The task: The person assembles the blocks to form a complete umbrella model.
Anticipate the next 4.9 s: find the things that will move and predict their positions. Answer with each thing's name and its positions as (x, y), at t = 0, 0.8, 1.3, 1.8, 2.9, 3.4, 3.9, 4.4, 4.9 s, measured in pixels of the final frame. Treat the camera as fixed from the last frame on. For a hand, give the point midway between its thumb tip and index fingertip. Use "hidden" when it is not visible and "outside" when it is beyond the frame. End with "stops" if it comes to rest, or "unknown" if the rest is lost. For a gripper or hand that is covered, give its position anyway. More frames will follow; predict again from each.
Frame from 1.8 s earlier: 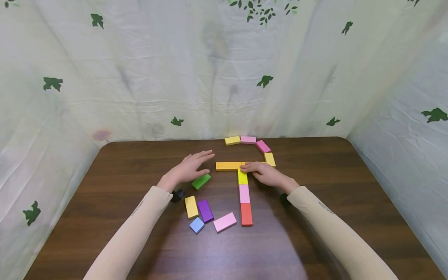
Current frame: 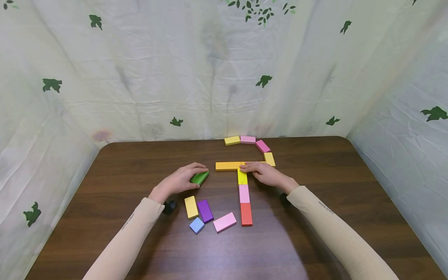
green block: (200, 178) (205, 164) (210, 159) (214, 156) (216, 153) (219, 149) stops
left hand: (197, 178) (203, 164) (207, 158) (211, 155) (208, 159) (210, 155) stops

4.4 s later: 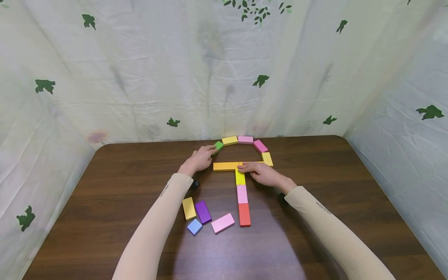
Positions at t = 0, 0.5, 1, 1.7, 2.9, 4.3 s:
left hand: (208, 153) (209, 153) (209, 153) (202, 158) (201, 197) (202, 212)

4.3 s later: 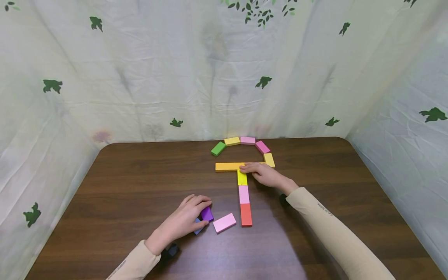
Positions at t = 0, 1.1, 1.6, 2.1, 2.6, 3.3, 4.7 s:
purple block: (206, 213) (206, 205) (206, 189) (207, 178) (208, 169) (211, 164) (212, 162)
left hand: (204, 212) (203, 204) (201, 189) (202, 177) (204, 168) (206, 162) (207, 161)

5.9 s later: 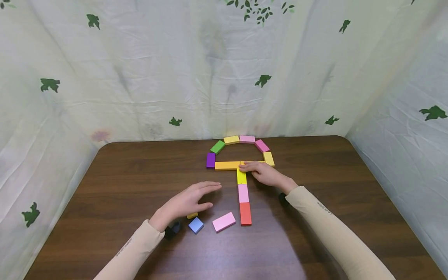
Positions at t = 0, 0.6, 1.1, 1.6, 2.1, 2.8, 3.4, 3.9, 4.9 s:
light pink block: (224, 222) (224, 222) (223, 225) (230, 237) (235, 237) stops
left hand: (211, 196) (217, 222) (219, 226) (225, 238) (228, 240) (231, 243) stops

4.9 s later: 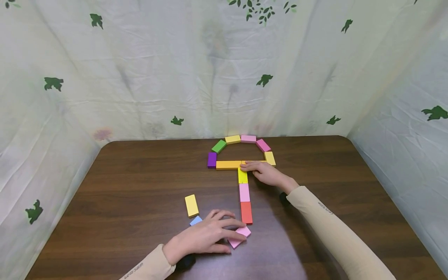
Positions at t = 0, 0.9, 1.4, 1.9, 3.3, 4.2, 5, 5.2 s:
pale yellow block: (192, 205) (192, 205) (193, 208) (193, 207) (218, 239) (219, 236) stops
left hand: (232, 243) (190, 211) (190, 211) (190, 209) (214, 243) (216, 239) (206, 228) (202, 226)

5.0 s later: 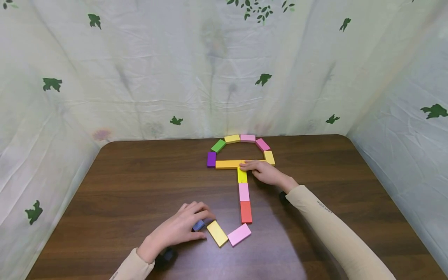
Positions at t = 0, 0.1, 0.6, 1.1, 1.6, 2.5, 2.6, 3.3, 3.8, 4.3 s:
small blue block: (198, 226) (198, 226) (198, 226) (197, 225) (196, 224) (206, 216) (207, 218) stops
left hand: (205, 228) (201, 225) (193, 224) (193, 225) (192, 224) (201, 215) (202, 216) (206, 222) stops

